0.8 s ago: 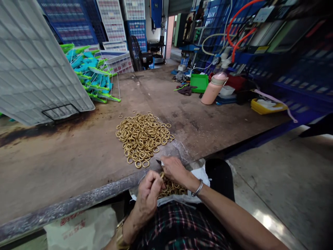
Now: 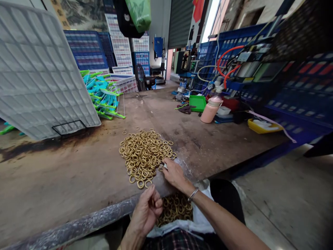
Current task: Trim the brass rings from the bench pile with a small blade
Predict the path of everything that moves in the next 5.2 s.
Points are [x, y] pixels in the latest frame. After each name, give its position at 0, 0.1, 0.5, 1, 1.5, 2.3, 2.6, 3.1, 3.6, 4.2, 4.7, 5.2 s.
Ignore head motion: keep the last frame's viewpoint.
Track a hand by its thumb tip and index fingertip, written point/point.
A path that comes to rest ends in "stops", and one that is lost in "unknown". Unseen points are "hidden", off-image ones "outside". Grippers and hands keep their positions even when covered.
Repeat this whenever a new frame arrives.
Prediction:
small trimming blade: [164, 165] [167, 167] [169, 173] [168, 177] [167, 178] [162, 190] [164, 167] [158, 163] [168, 175] [167, 175] [166, 176] [166, 178]
brass ring: [161, 169] [161, 172] [160, 183] [159, 185] [160, 187] [158, 187] [160, 189] [150, 198] hidden hidden hidden hidden
left hand: [155, 185]/[151, 195] [154, 184]/[150, 195] [161, 187]/[161, 181] [159, 185]/[160, 194] [159, 188]/[162, 192] [158, 187]/[157, 195] [159, 190]/[160, 197] [151, 186]/[152, 189] [158, 179]/[160, 178] [158, 184]/[160, 185] [158, 182]/[159, 191] [156, 184]/[158, 190]
right hand: [165, 167]/[163, 165] [165, 169]/[163, 168] [162, 181]/[161, 179] [160, 180]/[163, 186] [160, 180]/[163, 189] [165, 190]/[160, 187] [167, 170]/[163, 166] [161, 163]/[156, 160] [160, 178]/[162, 182] [159, 175]/[162, 185] [159, 178]/[162, 183] [160, 177]/[159, 183]

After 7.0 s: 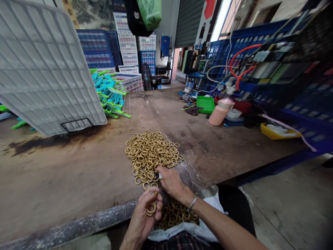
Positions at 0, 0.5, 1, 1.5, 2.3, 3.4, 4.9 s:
small trimming blade: [159, 175] [169, 168] [156, 162] [157, 160] [163, 172] [161, 183] [162, 185]
brass ring: [151, 206] [152, 197] [150, 198] [152, 195] hidden hidden hidden
left hand: [155, 192]/[157, 189] [152, 185]/[155, 183] [152, 180]/[152, 188] [157, 183]/[156, 183] [158, 178]/[159, 181] [160, 180]/[160, 187] [161, 182]/[160, 190]
right hand: [162, 176]/[157, 173] [170, 169]/[167, 167] [156, 165]/[155, 162] [159, 161]/[157, 159] [158, 171]/[157, 176] [164, 183]/[161, 181] [165, 184]/[162, 185]

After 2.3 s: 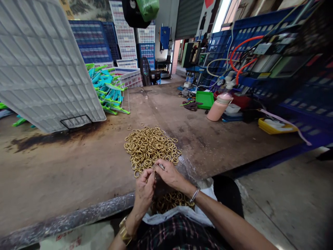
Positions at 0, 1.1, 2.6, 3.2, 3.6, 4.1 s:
small trimming blade: [161, 166] [159, 176] [159, 178] [159, 163] [149, 161] [156, 167]
brass ring: [154, 170] [156, 174] [156, 175] [160, 185] [140, 193] hidden
left hand: [155, 171]/[156, 174] [157, 174]/[157, 180] [158, 176]/[157, 182] [158, 186]/[159, 191] [142, 179]/[144, 183] [144, 173]/[145, 175]
right hand: [155, 165]/[155, 170] [162, 176]/[159, 175] [163, 177]/[160, 178] [163, 165]/[160, 165] [151, 162]/[150, 159] [156, 167]/[152, 165]

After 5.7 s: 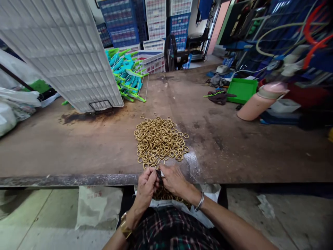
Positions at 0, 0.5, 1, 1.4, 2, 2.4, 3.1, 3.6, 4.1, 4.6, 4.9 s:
small trimming blade: [160, 174] [167, 162] [164, 160] [162, 173] [166, 178] [167, 176] [160, 180] [159, 181] [160, 167] [159, 165] [162, 170]
brass ring: [157, 169] [158, 179] [143, 188] hidden hidden hidden hidden hidden hidden hidden hidden
brass ring: hidden hidden hidden [156, 173] [157, 181] [158, 179] [157, 177] [156, 177] [151, 187] [140, 188] hidden
left hand: [156, 170]/[157, 174] [156, 179]/[158, 187] [145, 182]/[146, 181] [146, 177]/[145, 181] [158, 184]/[159, 187] [158, 180]/[158, 184] [156, 179]/[155, 185] unknown
right hand: [165, 176]/[160, 173] [169, 166]/[166, 162] [166, 162]/[166, 159] [162, 174]/[158, 170] [158, 176]/[158, 182] [161, 174]/[160, 180] [165, 182]/[161, 177] [162, 183]/[160, 179] [160, 168]/[161, 165] [160, 168]/[159, 165] [159, 168]/[158, 167]

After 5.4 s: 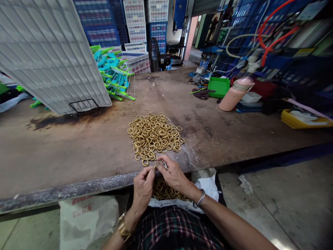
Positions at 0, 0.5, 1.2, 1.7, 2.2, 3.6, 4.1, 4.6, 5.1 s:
small trimming blade: [164, 165] [164, 166] [159, 172] [162, 161] [152, 159] [169, 162] [164, 166] [159, 172] [158, 173]
brass ring: [156, 167] [155, 169] [156, 169] [166, 184] hidden hidden hidden hidden hidden
left hand: [154, 169]/[156, 171] [155, 169]/[156, 175] [153, 170]/[153, 177] [164, 185]/[163, 193] [163, 181]/[165, 180] [156, 170]/[156, 176] [157, 171]/[158, 177] [157, 170]/[156, 177] [155, 171]/[155, 178]
right hand: [158, 164]/[156, 163] [158, 165]/[157, 171] [162, 174]/[158, 173] [167, 164]/[163, 162] [154, 159]/[151, 155] [160, 165]/[160, 169] [157, 167]/[157, 171] [162, 175]/[157, 174] [161, 176]/[156, 172]

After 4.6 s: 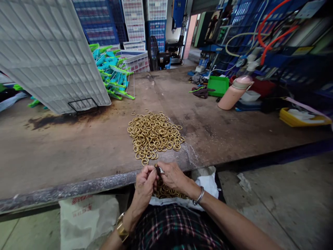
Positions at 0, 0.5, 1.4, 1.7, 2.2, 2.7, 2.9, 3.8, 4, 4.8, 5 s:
small trimming blade: [160, 171] [159, 172] [156, 153] [158, 160] [162, 158] [162, 159] [162, 159] [156, 169] [162, 157] [161, 157] [161, 167]
brass ring: [156, 167] [155, 168] [146, 178] hidden hidden hidden hidden hidden hidden hidden hidden
brass ring: hidden hidden hidden [149, 157] [152, 163] [154, 164] [154, 166] [154, 168] [151, 171] [147, 179] hidden
brass ring: hidden hidden hidden hidden [155, 154] [155, 154] [155, 154] [155, 154] [155, 154] [157, 160] [155, 168]
left hand: [157, 168]/[157, 175] [156, 169]/[155, 176] [148, 169]/[148, 171] [148, 162]/[147, 162] [152, 164]/[154, 166] [154, 165]/[154, 170] [154, 165]/[155, 171] [154, 167]/[153, 176] [151, 170]/[152, 177] [150, 166]/[150, 168] [153, 166]/[154, 171]
right hand: [162, 173]/[158, 173] [161, 175]/[156, 171] [158, 155]/[156, 152] [160, 161]/[155, 157] [155, 158]/[156, 167] [155, 161]/[155, 165] [155, 160]/[154, 165] [161, 167]/[158, 164] [165, 159]/[162, 156] [161, 161]/[157, 159] [158, 167]/[155, 167]

